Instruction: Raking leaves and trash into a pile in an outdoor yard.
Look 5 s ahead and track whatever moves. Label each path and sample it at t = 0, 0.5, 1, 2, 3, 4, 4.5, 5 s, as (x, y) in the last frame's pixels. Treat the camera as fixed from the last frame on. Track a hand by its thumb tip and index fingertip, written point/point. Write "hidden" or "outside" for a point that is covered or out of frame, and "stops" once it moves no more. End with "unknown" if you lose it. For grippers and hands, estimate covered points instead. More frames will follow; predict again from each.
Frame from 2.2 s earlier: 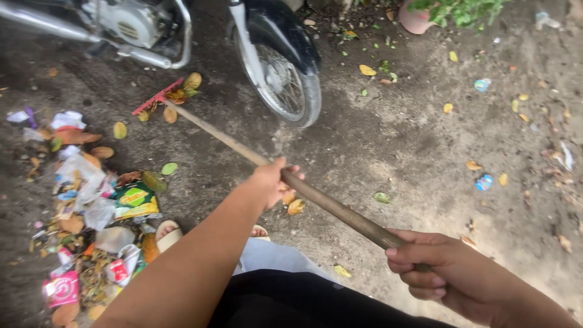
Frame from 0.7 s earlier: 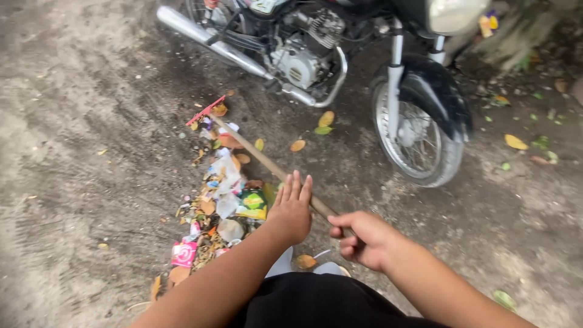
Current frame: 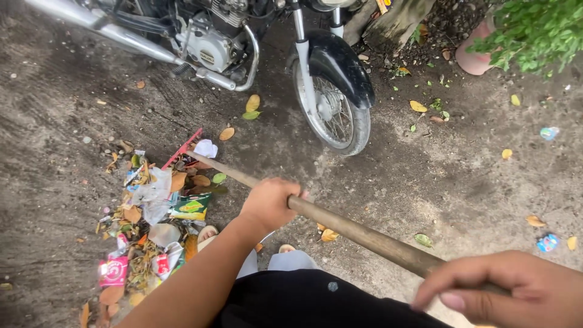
red rake with wooden handle: (251, 181) (107, 93) (68, 97) (195, 120) (217, 92) (155, 84) outside (56, 125)
pile of leaves and wrappers: (150, 223) (105, 183) (105, 183) (143, 157) (169, 122) (49, 140) outside outside
left hand: (304, 198)/(293, 202) (199, 119)/(180, 128) (151, 136)/(148, 130) (207, 127)/(197, 124) (250, 126)/(235, 114) (223, 91)/(212, 111) (66, 111)/(59, 120) (129, 136)/(116, 136)
right hand: (449, 294)/(429, 277) (278, 202)/(268, 205) (135, 132)/(134, 147) (282, 153)/(275, 169) (294, 160)/(295, 140) (263, 4)/(293, 88) outside (16, 93)/(55, 132)

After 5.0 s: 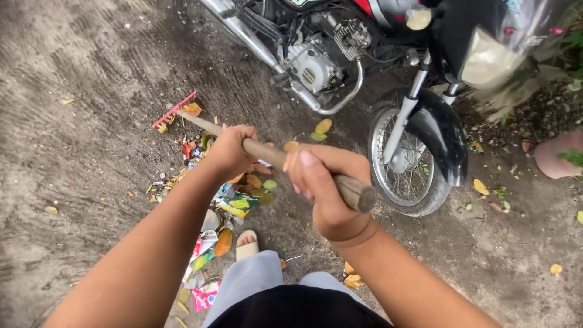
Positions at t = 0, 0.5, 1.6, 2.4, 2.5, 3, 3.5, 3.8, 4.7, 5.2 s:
red rake with wooden handle: (246, 145) (343, 250) (307, 324) (248, 321) outside outside outside outside outside outside
pile of leaves and wrappers: (210, 200) outside outside outside outside outside outside stops
left hand: (262, 153)/(256, 152) (327, 226)/(318, 225) (296, 239)/(272, 246) (245, 269)/(237, 258) (256, 277)/(252, 266) outside (284, 295)/(268, 291) (330, 319)/(317, 310) outside (392, 316)/(389, 307)
right hand: (305, 156)/(310, 193) outside outside outside outside outside outside outside unknown

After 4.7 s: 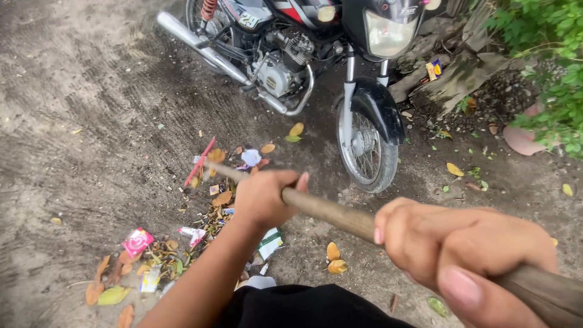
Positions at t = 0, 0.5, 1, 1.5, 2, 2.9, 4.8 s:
red rake with wooden handle: (284, 194) (284, 187) (340, 240) (384, 180) (349, 172) (417, 223) (324, 267)
pile of leaves and wrappers: (200, 237) (200, 237) (254, 241) (292, 217) stops
left hand: (308, 182)/(290, 200) (299, 203)/(295, 195) (333, 234)/(316, 239) (377, 181)/(356, 150) (330, 163)/(342, 171) (392, 213)/(391, 223) (315, 253)/(307, 242)
right hand: (431, 270)/(462, 288) (343, 212)/(331, 217) outside outside (398, 211)/(380, 222) outside outside

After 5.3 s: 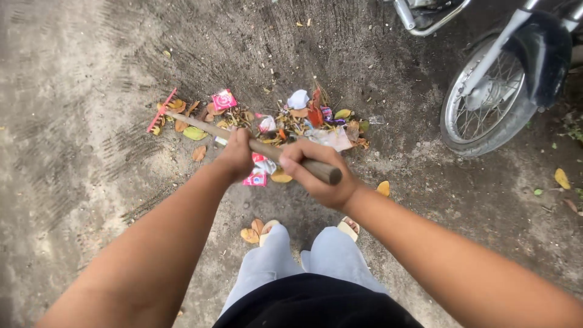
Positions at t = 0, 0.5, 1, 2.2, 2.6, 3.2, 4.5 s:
red rake with wooden handle: (241, 141) (315, 159) (269, 208) (496, 235) (396, 266) outside (505, 223)
pile of leaves and wrappers: (269, 132) (258, 134) (292, 140) stops
left hand: (250, 153)/(254, 142) (315, 175)/(322, 157) (280, 209)/(271, 207) (489, 237)/(476, 229) (404, 276)/(396, 266) outside (506, 228)/(494, 221)
right hand: (287, 167)/(293, 174) (531, 153)/(546, 208) unknown

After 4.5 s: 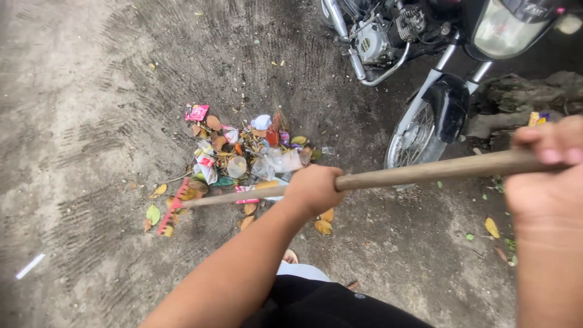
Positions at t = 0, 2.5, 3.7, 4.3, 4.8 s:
red rake with wooden handle: (339, 183) (246, 112) (378, 214) (218, 145) (214, 155)
left hand: (345, 192)/(342, 189) (263, 131)/(262, 124) (384, 221)/(376, 220) (262, 192)/(263, 188) (229, 205)/(240, 184)
right hand: outside/(578, 171) outside/(389, 43) unknown

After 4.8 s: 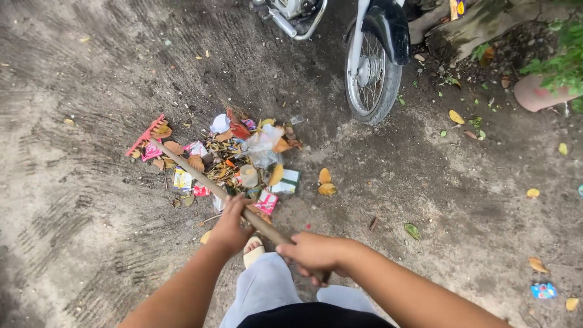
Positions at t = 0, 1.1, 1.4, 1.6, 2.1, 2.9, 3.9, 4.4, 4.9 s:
red rake with wooden handle: (217, 190) outside (361, 324) (290, 299) (362, 320) outside outside outside (323, 302)
pile of leaves and wrappers: (228, 164) (307, 210) (284, 191) stops
left hand: (254, 226)/(253, 202) outside (359, 313)/(361, 302) (303, 298)/(300, 281) (361, 321)/(357, 287) outside outside outside (339, 300)/(348, 287)
right hand: (281, 250)/(294, 262) outside outside outside outside outside outside outside outside

